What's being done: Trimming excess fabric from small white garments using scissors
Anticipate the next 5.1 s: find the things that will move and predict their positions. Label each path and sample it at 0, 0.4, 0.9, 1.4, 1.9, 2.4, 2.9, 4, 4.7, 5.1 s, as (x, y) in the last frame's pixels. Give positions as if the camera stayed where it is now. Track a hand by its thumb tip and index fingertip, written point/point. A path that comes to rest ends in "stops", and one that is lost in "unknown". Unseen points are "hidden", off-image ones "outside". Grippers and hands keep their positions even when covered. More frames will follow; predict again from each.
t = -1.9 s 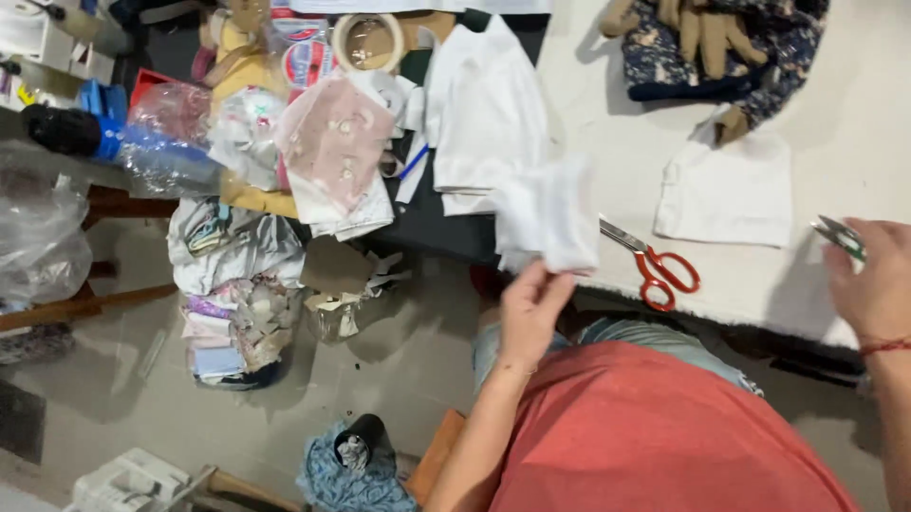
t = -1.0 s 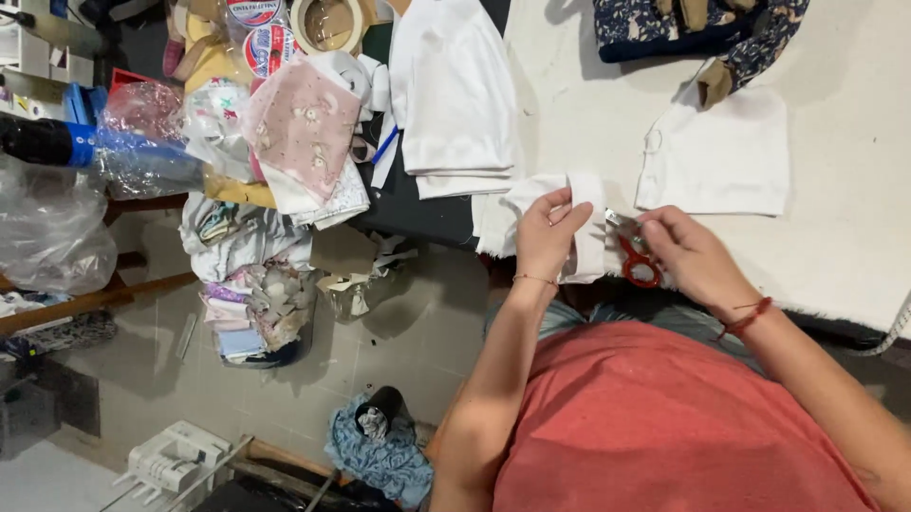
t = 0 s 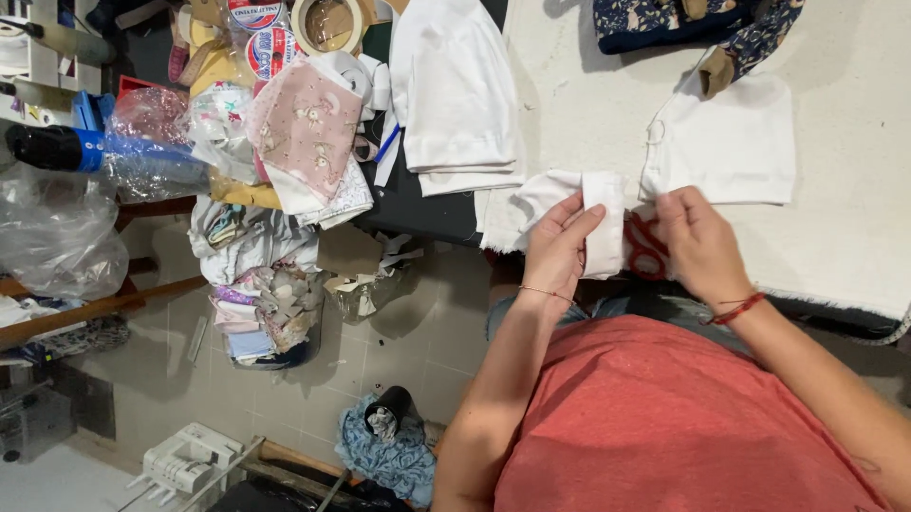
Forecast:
small white fabric cap: (576, 216) (571, 234) (521, 236) (449, 88) stops
small white fabric cap: (722, 142) (722, 142) (722, 142) (722, 142) (722, 142) (722, 142) (722, 142) (699, 237) (564, 189) (578, 183)
green thread snips: (649, 222) (667, 236) (586, 206) (511, 191) (797, 242) (866, 224) stops
red-handled scissors: (636, 239) (636, 239) (636, 239) (636, 239) (636, 239) (636, 239) (636, 239) (636, 239) (627, 233) (711, 252)
left hand: (599, 210)/(591, 194) (496, 212)/(537, 195) (445, 251)/(429, 271) (374, 177)/(370, 147) (512, 210)/(487, 235) (659, 129)/(648, 121) (461, 267)/(457, 254) (637, 216)/(649, 211) (588, 226)/(571, 185) (605, 214)/(599, 182)
right hand: (665, 197)/(662, 221) (646, 239)/(629, 243) (569, 219)/(574, 211) (505, 195)/(511, 183) (771, 233)/(801, 235) (767, 199)/(807, 169) (755, 200)/(765, 192) (771, 277)/(743, 253) (647, 260)/(639, 223) (709, 307)/(702, 281)

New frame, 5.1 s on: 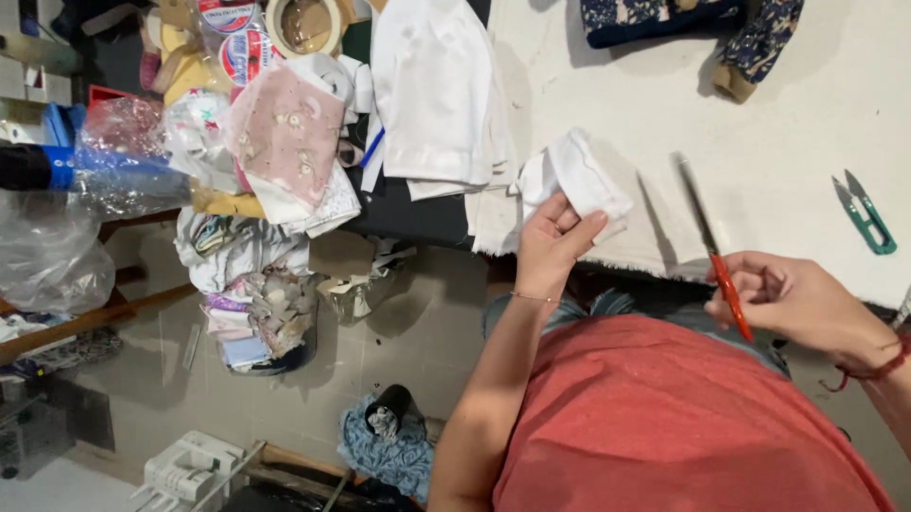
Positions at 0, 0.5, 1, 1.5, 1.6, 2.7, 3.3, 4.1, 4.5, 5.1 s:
small white fabric cap: (572, 182) (573, 171) (576, 175) (577, 174) (576, 174) (580, 174) (586, 174) (587, 160) (603, 169) (606, 171)
red-handled scissors: (715, 256) (689, 241) (685, 236) (688, 238) (687, 240) (673, 224) (676, 220) (684, 220) (699, 232) (702, 224)
left hand: (603, 218)/(594, 184) (626, 201)/(615, 176) (638, 215)/(626, 183) (636, 210)/(623, 179) (630, 205)/(613, 172) (628, 197)/(610, 165) (623, 189)/(595, 159) (619, 191)/(591, 166) (660, 204)/(637, 171) (668, 193)/(644, 167)
right hand: (712, 309)/(703, 281) (665, 299)/(708, 251) (659, 281)/(705, 260) (671, 282)/(697, 263) (670, 286)/(700, 265) (646, 285)/(684, 230) (650, 283)/(690, 234) (663, 272)/(693, 235) (677, 281)/(713, 238) (669, 277)/(717, 226)

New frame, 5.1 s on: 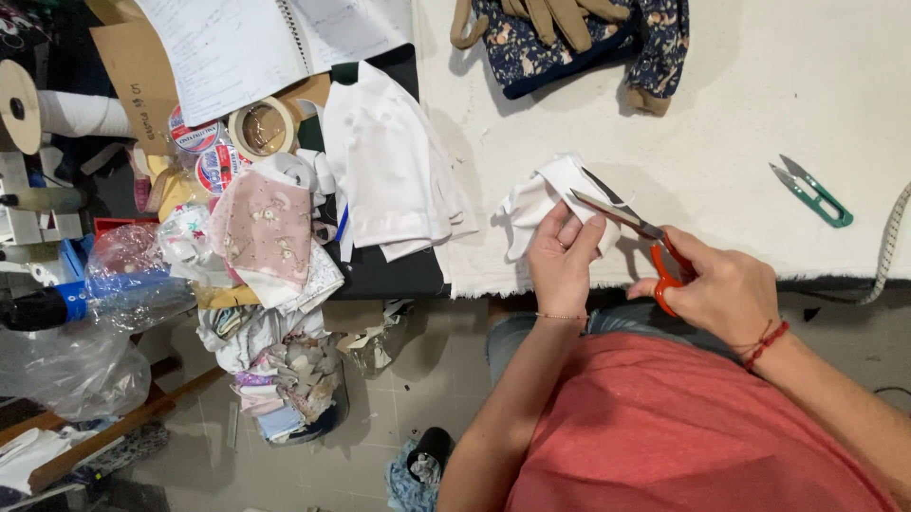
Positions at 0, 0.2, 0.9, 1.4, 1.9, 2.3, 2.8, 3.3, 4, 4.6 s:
small white fabric cap: (558, 196) (558, 196) (563, 202) (555, 193) (562, 195) (563, 195) (563, 199) (567, 203) (561, 202) (540, 181)
red-handled scissors: (651, 233) (650, 231) (643, 228) (657, 237) (649, 236) (644, 229) (646, 232) (640, 224) (634, 219) (653, 234)
left hand: (598, 219)/(577, 195) (590, 213)/(570, 192) (590, 208)/(570, 185) (597, 234)/(522, 188) (588, 213)/(565, 186) (591, 215)/(567, 186) (562, 194)/(554, 182) (569, 194)/(562, 191) (553, 188)/(543, 177) (575, 197)/(568, 191)
right hand: (628, 292)/(662, 234) (635, 287)/(657, 244) (625, 292)/(659, 236) (646, 279)/(672, 254) (631, 288)/(657, 239) (624, 288)/(654, 235) (638, 280)/(656, 258) (621, 278)/(648, 220) (623, 268)/(646, 234) (637, 284)/(663, 237)

